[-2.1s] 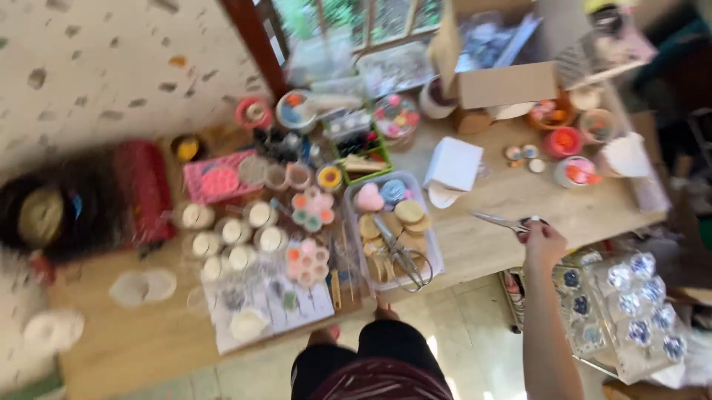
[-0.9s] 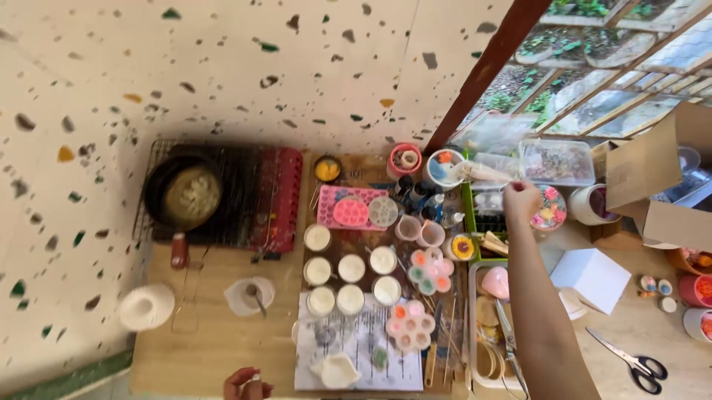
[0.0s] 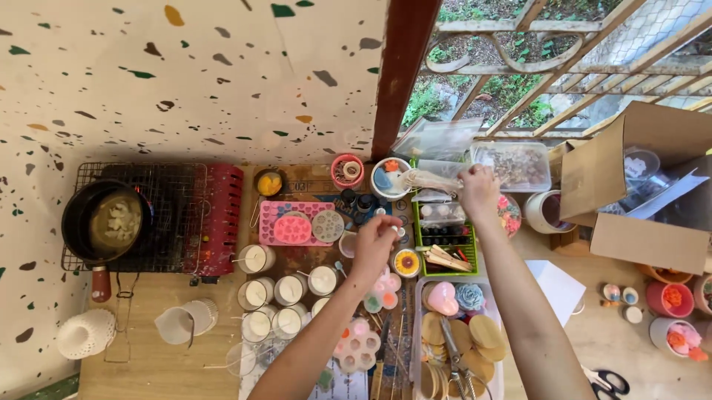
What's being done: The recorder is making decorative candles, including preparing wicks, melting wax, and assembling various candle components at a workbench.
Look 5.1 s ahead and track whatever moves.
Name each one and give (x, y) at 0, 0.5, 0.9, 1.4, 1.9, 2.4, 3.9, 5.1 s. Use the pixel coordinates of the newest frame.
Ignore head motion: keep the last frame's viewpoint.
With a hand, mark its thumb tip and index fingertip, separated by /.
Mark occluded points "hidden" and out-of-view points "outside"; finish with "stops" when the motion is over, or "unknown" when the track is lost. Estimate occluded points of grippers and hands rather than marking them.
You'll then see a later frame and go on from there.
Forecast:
small clear bag of wicks: (443, 168) (443, 168) (443, 168) (443, 168) (448, 177) (453, 178) (469, 176) (460, 170)
single wick with metal tab: hidden hidden hidden hidden hidden hidden (545, 156) (490, 250)
left hand: (394, 231)/(398, 226) (445, 188)/(450, 195) (458, 184)/(459, 187) (461, 191)/(460, 194) (458, 201)/(456, 207) (455, 195)/(440, 186) (465, 183)/(460, 179) (464, 259)/(466, 250)
right hand: (460, 189)/(460, 178) (473, 184)/(474, 180) (472, 190)/(474, 184) (481, 165)/(481, 161) (457, 181)/(459, 180) (472, 183)/(470, 178) (532, 150)/(532, 152) (525, 241)/(519, 238)

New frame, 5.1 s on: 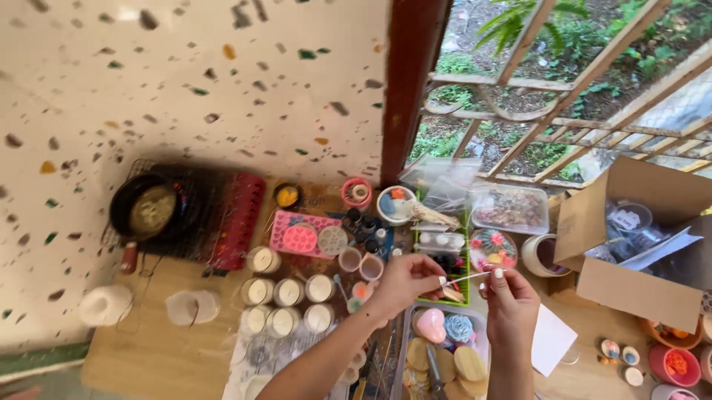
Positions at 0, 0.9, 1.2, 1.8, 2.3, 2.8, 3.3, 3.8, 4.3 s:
single wick with metal tab: (467, 278) (435, 331) (486, 339) (447, 289) (399, 375) outside outside outside (339, 378)
roll of white wick stickers: (359, 192) (359, 192) (359, 192) (351, 226) (324, 378) outside outside outside (277, 399)
left hand: (441, 282)/(445, 275) (364, 230)/(368, 225) (356, 198)/(357, 196) (342, 232)/(346, 218) outside/(337, 352) outside outside/(309, 397) outside/(308, 385) outside/(304, 384)
right hand: (501, 273)/(495, 270) (445, 315)/(441, 311) (480, 339)/(481, 330) (413, 306)/(412, 300) (369, 375)/(369, 364) outside/(354, 398) outside outside (322, 387)/(317, 383)

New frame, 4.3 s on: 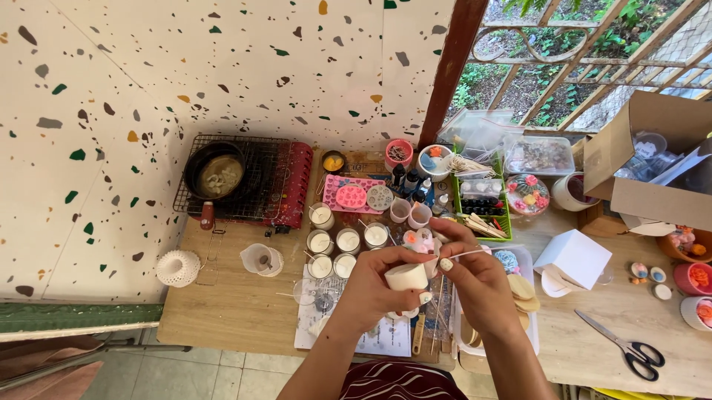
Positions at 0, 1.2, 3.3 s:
single wick with metal tab: (458, 254) (461, 279) hidden
roll of white wick stickers: (406, 277) (402, 266) (399, 149)
left hand: (420, 300)/(427, 264) (416, 266)/(419, 261) (375, 189)/(365, 172)
right hand: (443, 264)/(439, 262) (437, 264)/(435, 255) (541, 259)/(535, 256)

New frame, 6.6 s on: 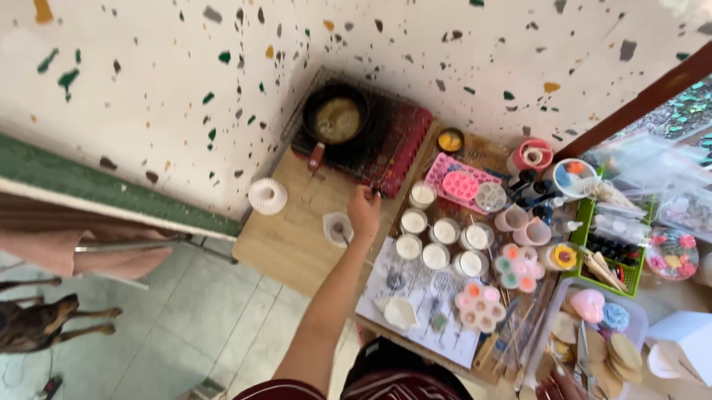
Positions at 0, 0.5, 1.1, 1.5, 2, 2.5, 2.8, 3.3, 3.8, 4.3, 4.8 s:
single wick with metal tab: hidden (529, 340) (567, 346) outside outside (582, 386) (567, 363) (396, 322) (385, 304) (389, 297) (391, 298)
white leaf-shaped candle dish: (399, 312) (398, 317) (463, 314) (581, 369) (586, 372) (554, 350) (537, 342) (401, 321) (389, 304) (392, 299) (394, 300)
left hand: (378, 199)/(371, 194) (390, 336)/(388, 299) (455, 338)/(453, 292) (556, 393)/(584, 349) (564, 397)/(587, 352) (540, 383)/(557, 333) (517, 374)/(531, 316) (399, 342)/(393, 304) (387, 318)/(382, 291) (388, 310)/(387, 285) (378, 289)/(371, 267)
right hand: (553, 385)/(550, 371) (521, 340)/(516, 333) (538, 342)/(534, 329) (569, 378)/(586, 372) (568, 372)/(583, 368) (546, 360)/(553, 350) (572, 368)/(582, 364) (510, 348)/(510, 336) (482, 349)/(479, 345) (442, 309)/(447, 302) (441, 307)/(444, 302)

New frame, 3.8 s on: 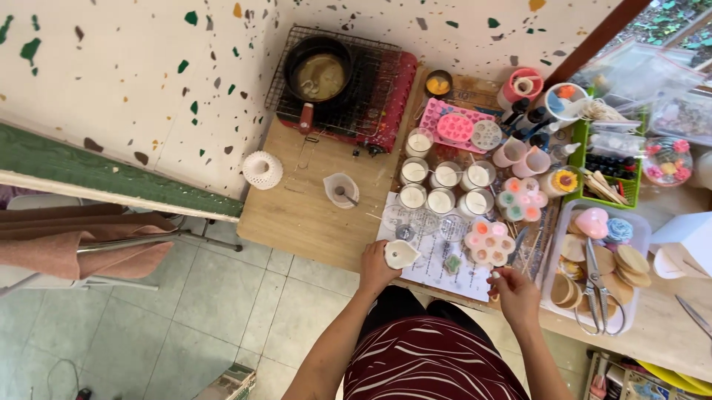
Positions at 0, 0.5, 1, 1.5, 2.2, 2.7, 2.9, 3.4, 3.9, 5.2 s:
left hand: (400, 268)/(391, 244) (399, 261)/(393, 237) (387, 242)/(375, 223) (385, 225)/(382, 213) (383, 225)/(380, 212) (363, 242)/(363, 246) (388, 241)/(389, 239) (350, 222)/(354, 229) (351, 240)/(357, 247) (298, 258)/(304, 261)
right hand: (496, 276)/(493, 273) (452, 247)/(455, 240) (450, 246)/(452, 242) (423, 247)/(423, 230) (429, 249)/(428, 237) (473, 252)/(469, 254) (425, 254)/(426, 250) (445, 273)/(465, 259) (441, 270)/(461, 263) (460, 161)/(463, 161)

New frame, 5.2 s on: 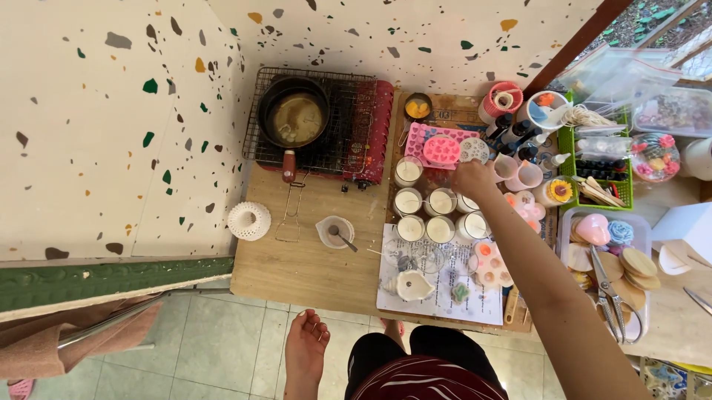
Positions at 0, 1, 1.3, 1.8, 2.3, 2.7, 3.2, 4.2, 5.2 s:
white candle in glass: (441, 201) (438, 185) stops
white candle in glass: (467, 202) (467, 202) (467, 202) (470, 195) (468, 196) (480, 194) outside outside (704, 238)
white candle in glass: (475, 226) (475, 226) (475, 226) (470, 224) (469, 224) (481, 224) outside outside (700, 270)
small white paper box: (685, 231) (685, 231) (685, 231) (685, 231) (685, 231) (685, 231) (685, 231) outside outside
left hand: (303, 314)/(310, 316) (301, 328)/(308, 327) (298, 330)/(305, 329) (298, 325)/(305, 326) (295, 328)/(301, 328) (297, 314)/(303, 314) (436, 270)/(438, 271) outside outside
right hand: (455, 184)/(458, 184) (451, 173)/(462, 173) (498, 172)/(499, 165) (475, 215)/(467, 206) (470, 210)/(467, 208) (484, 210)/(481, 206) outside outside (698, 260)/(691, 248)

